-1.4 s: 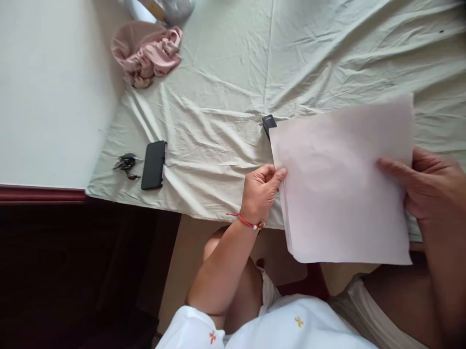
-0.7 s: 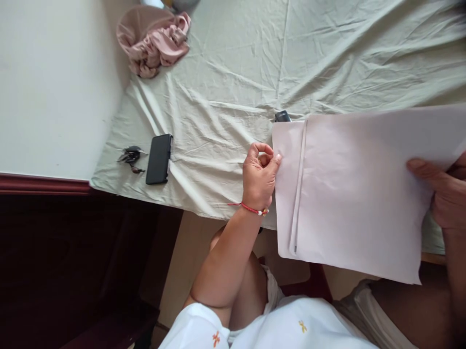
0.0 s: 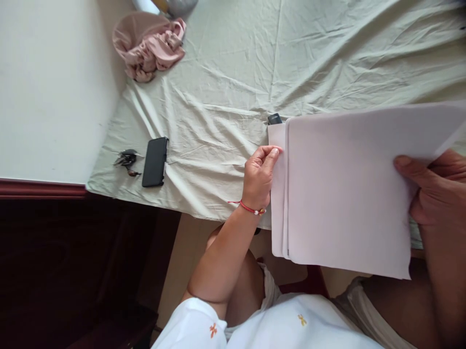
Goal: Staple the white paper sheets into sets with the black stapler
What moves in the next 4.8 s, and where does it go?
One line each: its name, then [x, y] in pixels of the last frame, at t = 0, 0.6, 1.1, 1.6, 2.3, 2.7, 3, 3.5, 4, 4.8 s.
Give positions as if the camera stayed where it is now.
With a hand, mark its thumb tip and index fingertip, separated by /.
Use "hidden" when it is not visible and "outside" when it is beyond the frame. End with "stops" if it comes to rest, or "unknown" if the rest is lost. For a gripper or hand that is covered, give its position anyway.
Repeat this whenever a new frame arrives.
stack of white paper sheets: [349, 189] [339, 191] [344, 187] [343, 186] [340, 184] [337, 189] [339, 188] [340, 187] [340, 186] [349, 186]
left hand: [280, 147]/[281, 153] [288, 153]/[277, 161] [282, 148]/[273, 151] [278, 152]/[265, 142] [278, 146]/[279, 147] [288, 151]/[273, 162] [282, 146]/[268, 161] [278, 145]/[265, 143] [273, 145]/[275, 158] [277, 149]/[280, 150]
right hand: [391, 160]/[407, 142] [382, 161]/[391, 148] [396, 159]/[412, 149] [397, 157]/[417, 149] [389, 156]/[408, 149] [385, 157]/[398, 149] [395, 155]/[408, 149] [394, 154]/[411, 147] [387, 149]/[401, 147] [410, 150]/[420, 144]

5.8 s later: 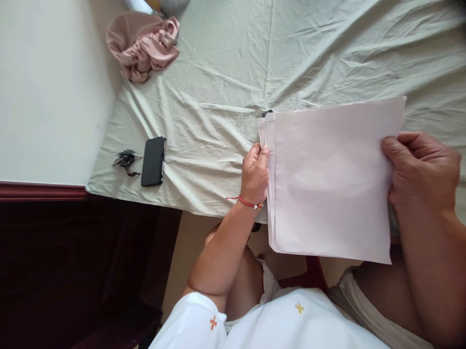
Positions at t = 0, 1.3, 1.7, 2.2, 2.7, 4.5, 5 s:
stack of white paper sheets: [331, 180] [317, 165] [290, 131] [344, 91] [337, 145] [344, 202] [360, 219]
left hand: [269, 143]/[272, 147] [264, 136]/[261, 138] [233, 129]/[233, 131] [256, 137]/[242, 128] [259, 155]/[244, 155] [289, 203]/[291, 196] [314, 208]/[303, 207]

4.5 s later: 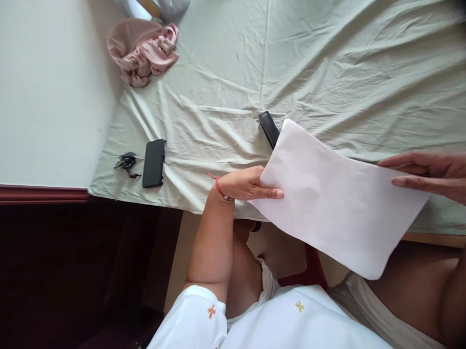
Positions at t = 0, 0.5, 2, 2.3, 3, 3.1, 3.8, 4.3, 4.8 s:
stack of white paper sheets: [336, 199] [352, 214] [342, 191] stops
left hand: [285, 200]/[287, 194] [308, 205]/[299, 205] [270, 152]/[272, 155] [271, 154]/[272, 157] [273, 154]/[272, 154] [273, 155]/[272, 158] [272, 159]/[271, 164] [274, 163]/[273, 165] [269, 152]/[272, 159]

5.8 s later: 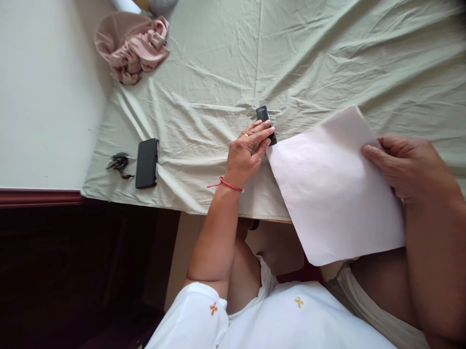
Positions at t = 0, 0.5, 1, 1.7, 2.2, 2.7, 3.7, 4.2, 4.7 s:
stack of white paper sheets: [337, 187] [338, 187] [345, 182] [326, 164] [326, 173] [327, 170] [323, 169] [320, 167] [320, 168]
black stapler: [267, 127] [267, 127] [266, 131] [257, 111] stops
left hand: [268, 141]/[277, 129] [271, 144]/[279, 132] [270, 141]/[278, 130] [270, 153]/[276, 159] [269, 148]/[266, 158] [264, 148]/[263, 153] [268, 145]/[264, 153] [263, 142]/[260, 164] [269, 147]/[267, 159]
right hand: [361, 151]/[358, 155] [363, 153]/[360, 157] [379, 147]/[373, 147] [360, 139]/[362, 138] [351, 145]/[359, 133] [357, 142]/[366, 124] [370, 136]/[383, 129] [365, 133]/[379, 127] [365, 136]/[377, 124]

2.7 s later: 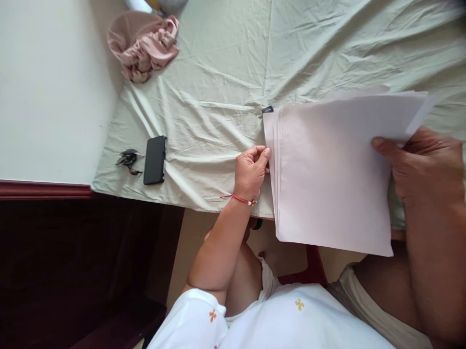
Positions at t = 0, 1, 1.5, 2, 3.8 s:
stack of white paper sheets: [338, 171] [334, 169] [330, 168] [330, 168] [304, 152]
left hand: [273, 147]/[272, 152] [277, 144]/[273, 152] [273, 141]/[268, 163] [278, 146]/[275, 158] [262, 137]/[256, 139]
right hand: [370, 143]/[381, 124] [384, 136]/[398, 130] [379, 133]/[395, 128] [379, 136]/[393, 124] [359, 150]/[352, 147]

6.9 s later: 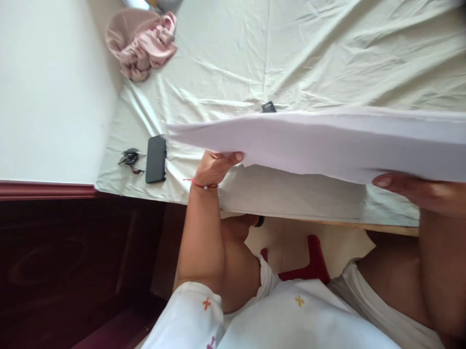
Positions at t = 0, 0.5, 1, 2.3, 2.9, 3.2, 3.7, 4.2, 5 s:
stack of white paper sheets: [317, 145] [319, 131] [315, 122] [333, 177] [341, 191] [351, 175] [351, 176] [352, 189] [356, 190]
left hand: [243, 155]/[237, 154] [247, 159]/[242, 150] [253, 163]/[247, 148] [278, 186]/[280, 181] [278, 185]/[275, 184] [276, 163]/[269, 169] [273, 158]/[268, 166] [272, 152]/[270, 160] [270, 152]/[273, 153]

